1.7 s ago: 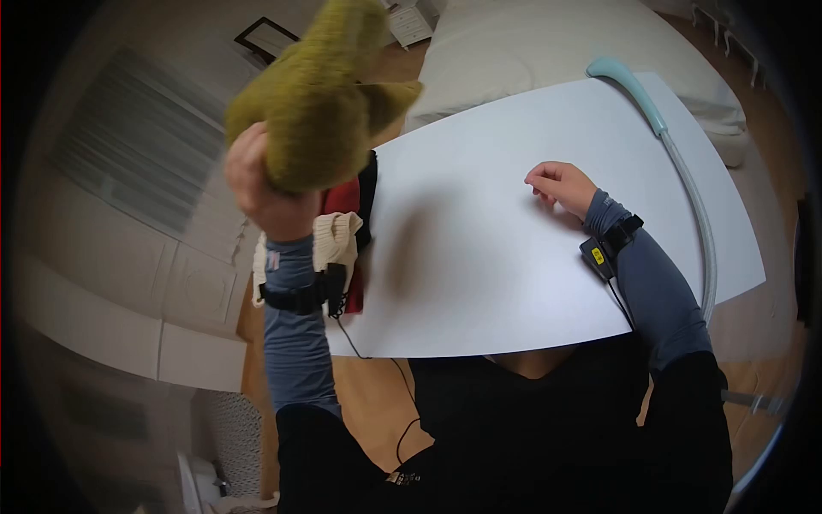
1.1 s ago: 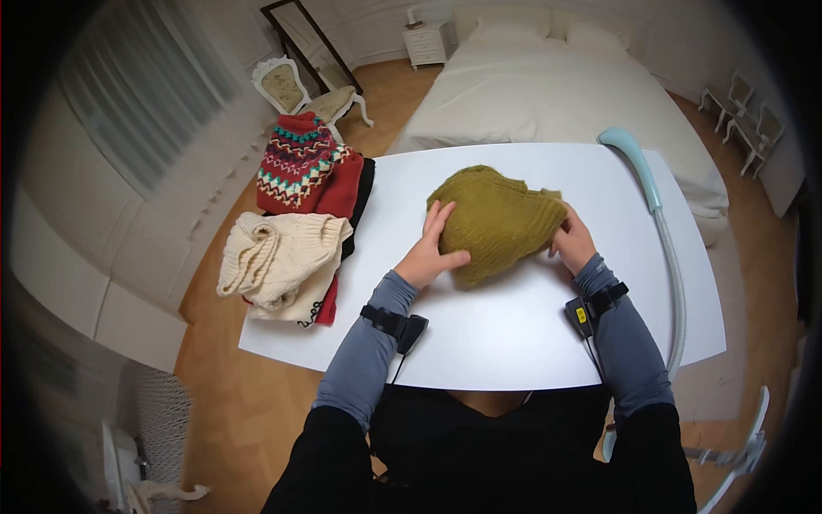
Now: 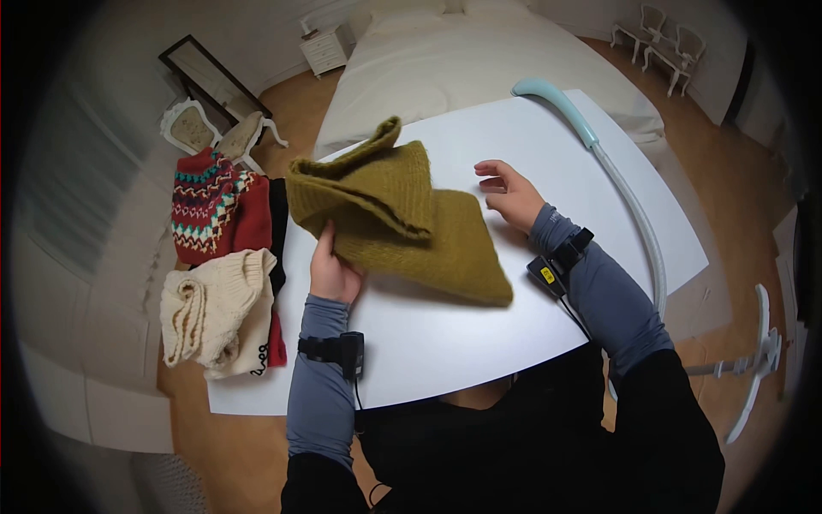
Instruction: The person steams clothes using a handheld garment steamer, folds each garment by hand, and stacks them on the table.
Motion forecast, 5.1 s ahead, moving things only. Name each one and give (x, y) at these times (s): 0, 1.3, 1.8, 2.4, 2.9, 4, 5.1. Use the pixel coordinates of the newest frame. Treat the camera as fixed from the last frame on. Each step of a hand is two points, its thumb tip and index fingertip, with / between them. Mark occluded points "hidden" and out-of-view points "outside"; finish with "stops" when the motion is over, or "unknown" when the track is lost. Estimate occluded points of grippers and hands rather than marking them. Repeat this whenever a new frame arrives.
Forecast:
olive green knit cardigan: (398, 221) (449, 241) (436, 259) (420, 247) (426, 254) (439, 268) (462, 246)
left hand: (328, 222)/(345, 205) (414, 299)/(414, 235) (356, 273)/(364, 236) (312, 243)/(296, 235) (327, 234)/(321, 231) (335, 236)/(333, 235) (342, 242)/(339, 239)
right hand: (488, 199)/(477, 169) (464, 226)/(447, 215) (478, 195)/(469, 178) (498, 188)/(504, 193) (510, 181)/(507, 167) (503, 175)/(502, 178) (535, 151)/(537, 135)

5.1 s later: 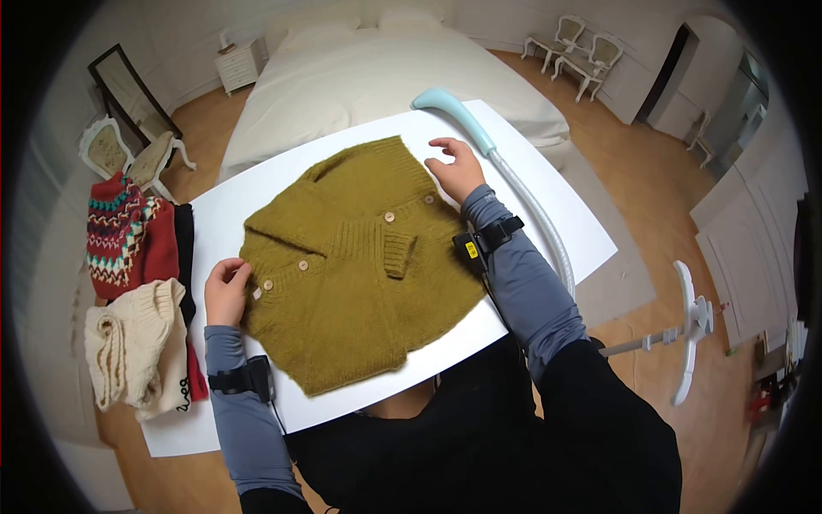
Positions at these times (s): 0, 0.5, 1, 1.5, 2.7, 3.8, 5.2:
olive green knit cardigan: (362, 261) (357, 260) (352, 262) (353, 268) (353, 263) (362, 287) (362, 263)
light blue garment steamer wand: (460, 113) (450, 106) (435, 93) (352, 155) (445, 149) (327, 284) (506, 180)
right hand: (429, 162)/(432, 146) (473, 146)/(489, 134) (471, 134)/(482, 125) (431, 161)/(431, 137) (509, 170)/(513, 153) (430, 265)/(418, 237) (554, 225)/(559, 201)

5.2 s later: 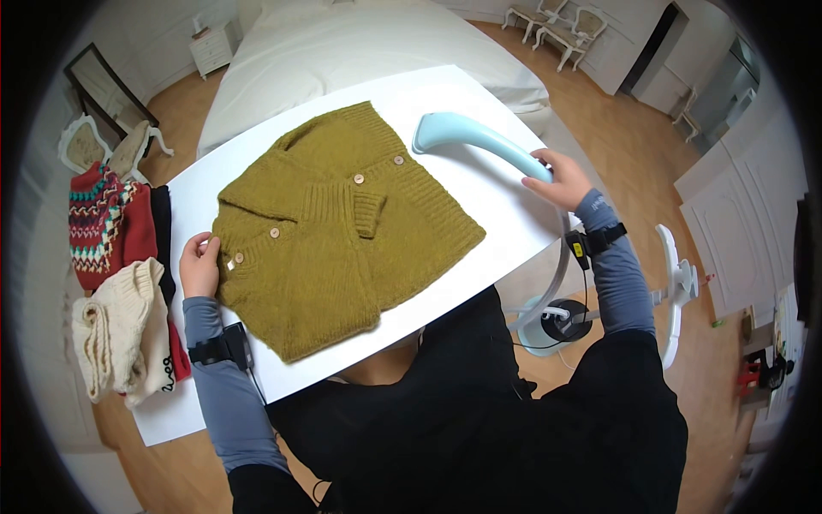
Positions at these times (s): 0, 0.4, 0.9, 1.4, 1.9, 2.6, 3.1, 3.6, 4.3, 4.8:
olive green knit cardigan: (337, 229) (340, 227) (338, 228) (339, 228) (328, 233) (304, 254) (323, 268) (300, 269) (322, 285) (342, 282)
light blue garment steamer wand: (475, 136) (460, 108) (434, 75) (421, 70) stops
left hand: (214, 239)/(208, 234) (218, 239)/(212, 235) (219, 241)/(213, 236) (218, 242)/(210, 230) (226, 238)/(220, 229) (205, 273)/(211, 260) (231, 256)/(234, 244) (231, 251)/(236, 245) stops
right hand: (527, 181)/(532, 158) (489, 150)/(499, 130) (448, 107)/(461, 95) (436, 97)/(451, 79) (348, 118)/(350, 100) (432, 106)/(423, 98) (446, 209)/(430, 192) (311, 313)/(293, 305) (375, 308)/(328, 277) (436, 299)/(417, 279)

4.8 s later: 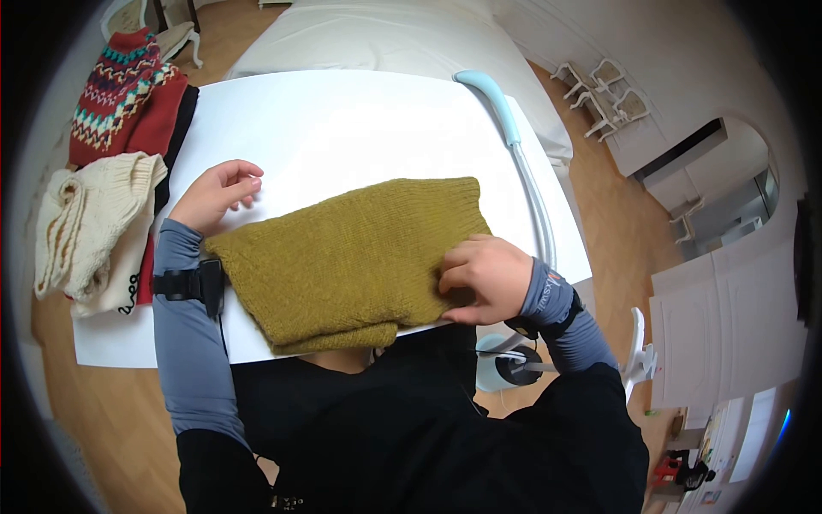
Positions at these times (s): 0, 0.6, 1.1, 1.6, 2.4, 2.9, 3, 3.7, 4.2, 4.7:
olive green knit cardigan: (360, 261) (380, 201) (381, 209) (369, 208) (367, 211) (386, 230) (344, 217) (351, 190) (345, 189) (339, 188)
light blue garment steamer wand: (495, 98) (495, 98) (491, 94) (491, 82) (376, 144) (380, 189) (412, 173) (505, 171) (510, 139) (522, 127)
left hand: (257, 182)/(261, 178) (238, 163)/(239, 160) (252, 167)/(251, 168) (249, 163)/(251, 169) (249, 164)/(249, 165) (241, 162)/(243, 162) (242, 161)/(244, 161) (204, 149)/(205, 149) (218, 153)/(205, 149) (239, 170)/(218, 163)
right hand: (459, 309)/(446, 285) (395, 267)/(361, 223) (495, 124)/(517, 107) (507, 124)/(513, 128) (457, 170)/(457, 145) (474, 210)/(471, 176) (500, 206)/(501, 175) (549, 225)/(556, 212) (518, 179)/(537, 157) (472, 159)/(479, 141)

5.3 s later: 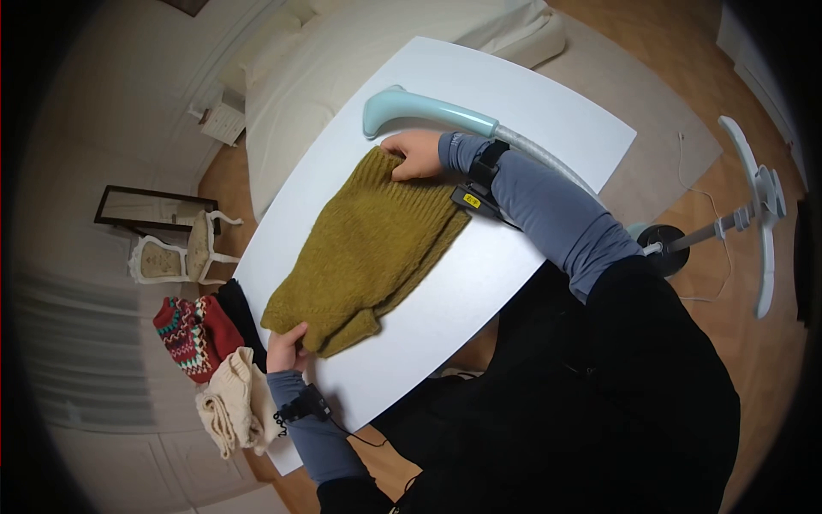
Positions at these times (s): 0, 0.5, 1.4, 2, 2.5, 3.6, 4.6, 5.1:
olive green knit cardigan: (362, 251) (316, 242) (359, 258) (346, 273) (334, 286) (332, 306) (353, 268) (352, 270)
light blue garment steamer wand: (421, 111) (421, 111) (421, 111) (394, 108) (386, 120) (334, 255) (435, 106) (395, 73)
left hand: (302, 324)/(297, 308) (255, 327)/(251, 311) (286, 320)/(283, 308) (288, 329)/(297, 338) (294, 334)/(293, 337) (299, 334)/(294, 333) (299, 331)/(293, 333) (302, 337)/(303, 328)
right hand: (395, 179)/(391, 167) (392, 129)/(386, 118) (393, 154)/(400, 147) (435, 122)/(438, 100) (427, 132)/(420, 101) (367, 242)/(336, 224) (475, 130)/(476, 94) (426, 80)/(425, 59)

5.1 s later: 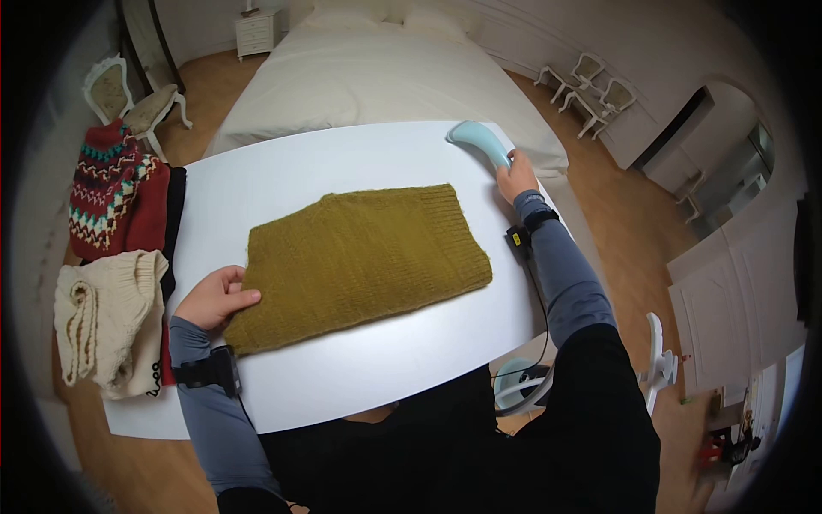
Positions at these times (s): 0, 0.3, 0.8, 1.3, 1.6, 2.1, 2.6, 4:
olive green knit cardigan: (362, 263) (360, 260) (347, 261) (334, 256) (313, 256) (386, 249) (437, 238) (367, 233)
light blue garment steamer wand: (482, 140) (470, 122) (467, 119) (482, 136) stops
left hand: (257, 294)/(257, 284) (257, 312)/(262, 288) (247, 299)/(256, 285) (214, 259)/(230, 242) (186, 252)/(205, 239) (399, 190)/(397, 194) (475, 235)/(454, 213) (336, 250)/(318, 197)
right hand: (504, 167)/(511, 153) (489, 147)/(496, 135) (479, 140)/(485, 127) (415, 201)/(411, 180) (350, 277)/(331, 251) (374, 224)/(371, 227) (424, 196)/(411, 194) (436, 205)/(451, 214)

